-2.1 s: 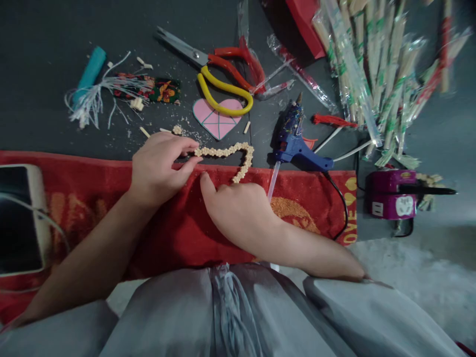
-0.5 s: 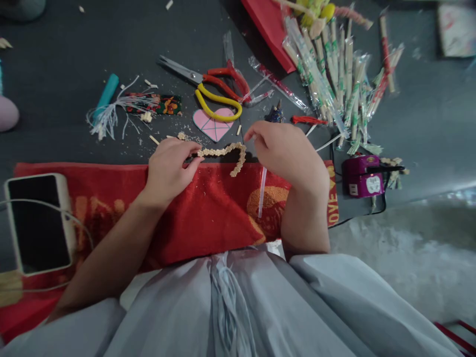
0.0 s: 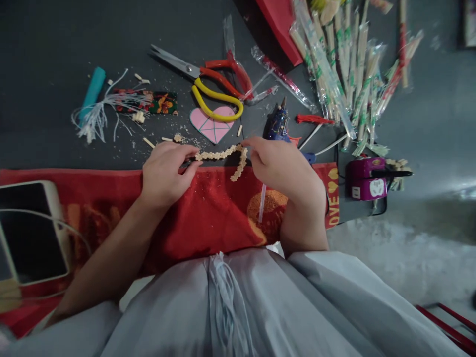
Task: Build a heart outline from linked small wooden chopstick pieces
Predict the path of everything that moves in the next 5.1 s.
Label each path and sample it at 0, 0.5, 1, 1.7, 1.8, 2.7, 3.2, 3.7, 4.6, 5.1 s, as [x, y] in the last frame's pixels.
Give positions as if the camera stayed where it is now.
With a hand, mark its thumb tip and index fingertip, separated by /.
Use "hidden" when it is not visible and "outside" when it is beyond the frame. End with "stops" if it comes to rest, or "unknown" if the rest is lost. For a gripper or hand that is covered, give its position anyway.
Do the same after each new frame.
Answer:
right hand: [257, 152]/[242, 146] [257, 155]/[242, 147] [256, 156]/[242, 148] [227, 178]/[207, 160] [224, 178]/[202, 158] [222, 182]/[197, 158] [221, 183]/[198, 159] [261, 161]/[247, 154] [261, 161]/[248, 149] [259, 162]/[249, 153]

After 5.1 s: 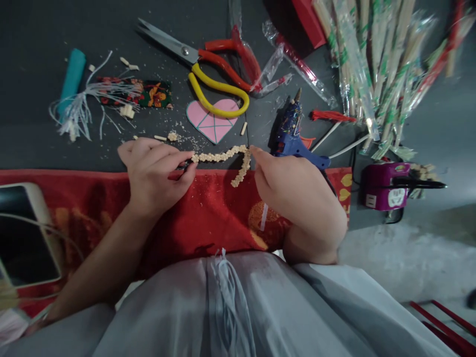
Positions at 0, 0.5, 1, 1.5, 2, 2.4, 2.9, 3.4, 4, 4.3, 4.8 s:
right hand: [264, 167]/[253, 154] [263, 166]/[252, 152] [218, 164]/[215, 163] [218, 161]/[214, 162] [216, 161]/[214, 163] [217, 163]/[213, 153] [212, 180]/[199, 166] [214, 183]/[198, 165] [215, 184]/[197, 164] [213, 184]/[197, 164] [233, 186]/[217, 166]

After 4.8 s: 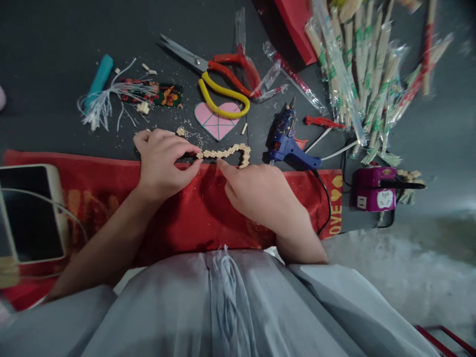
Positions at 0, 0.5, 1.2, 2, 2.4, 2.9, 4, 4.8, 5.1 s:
right hand: [232, 177]/[219, 160] [245, 182]/[227, 158] [247, 177]/[229, 159] unknown

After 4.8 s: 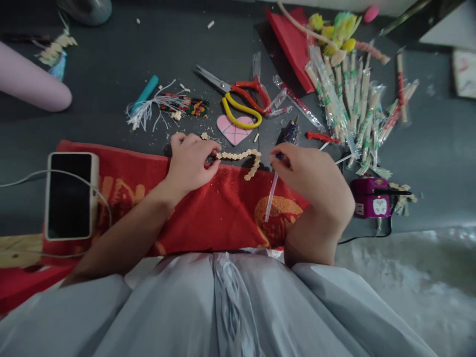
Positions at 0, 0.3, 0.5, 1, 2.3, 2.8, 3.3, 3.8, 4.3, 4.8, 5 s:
blue hot glue gun: [286, 142] [286, 142] [286, 142] [286, 150] [296, 155] [297, 179] [270, 196] [260, 192] [258, 190] [255, 191] [254, 191]
left hand: [215, 158]/[216, 152] [216, 160]/[216, 158] [219, 162]/[216, 163] [220, 167]/[216, 172] [216, 159]/[215, 157] [215, 160]/[214, 159] [215, 161]/[215, 160] [216, 159]/[216, 159] [214, 163]/[217, 159] stops
right hand: [274, 159]/[270, 156] [295, 163]/[298, 148] [300, 165]/[307, 148] [295, 164]/[297, 150] [284, 178]/[287, 164] [285, 198]/[285, 184] [266, 211]/[265, 200] [258, 209]/[258, 196] stops

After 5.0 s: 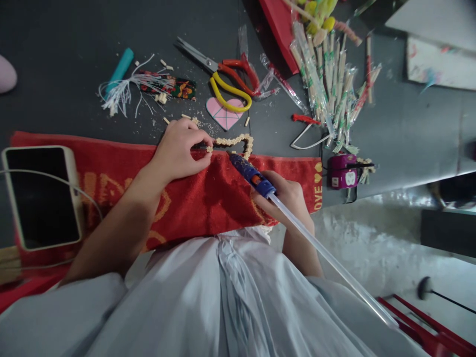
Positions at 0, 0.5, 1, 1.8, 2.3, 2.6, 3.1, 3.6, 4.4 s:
left hand: [208, 153]/[211, 147] [207, 151]/[210, 146] [208, 151]/[210, 146] [210, 149]/[212, 147] [210, 151]/[215, 149] [212, 152]/[215, 151] [215, 152]/[217, 151] stops
right hand: [252, 191]/[252, 182] [253, 191]/[252, 181] [248, 189]/[250, 179] [243, 186]/[250, 182] [248, 186]/[254, 184] stops

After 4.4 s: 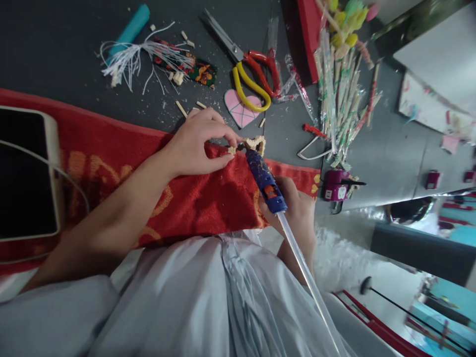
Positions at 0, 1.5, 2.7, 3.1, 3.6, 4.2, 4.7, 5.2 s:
curved chain of linked wooden pieces: [255, 141] [255, 141] [255, 141] [255, 141] [253, 141] [246, 143] [242, 142] [241, 142]
small flower-shaped wooden piece: [231, 151] [232, 151] [229, 147] [229, 146] [228, 145] [225, 140] stops
blue hot glue gun: [265, 180] [265, 183] [295, 164] [294, 158] stops
left hand: [232, 152]/[234, 150] [232, 154]/[234, 151] [228, 149]/[231, 146] [229, 146]/[229, 145] [229, 146]/[230, 144] [226, 141]/[223, 139] stops
right hand: [262, 191]/[266, 188] [264, 191]/[266, 191] [289, 179]/[301, 168] [293, 174]/[300, 158] [246, 143]/[238, 134] [242, 143]/[235, 141] [239, 143]/[232, 142] [236, 143]/[231, 144]

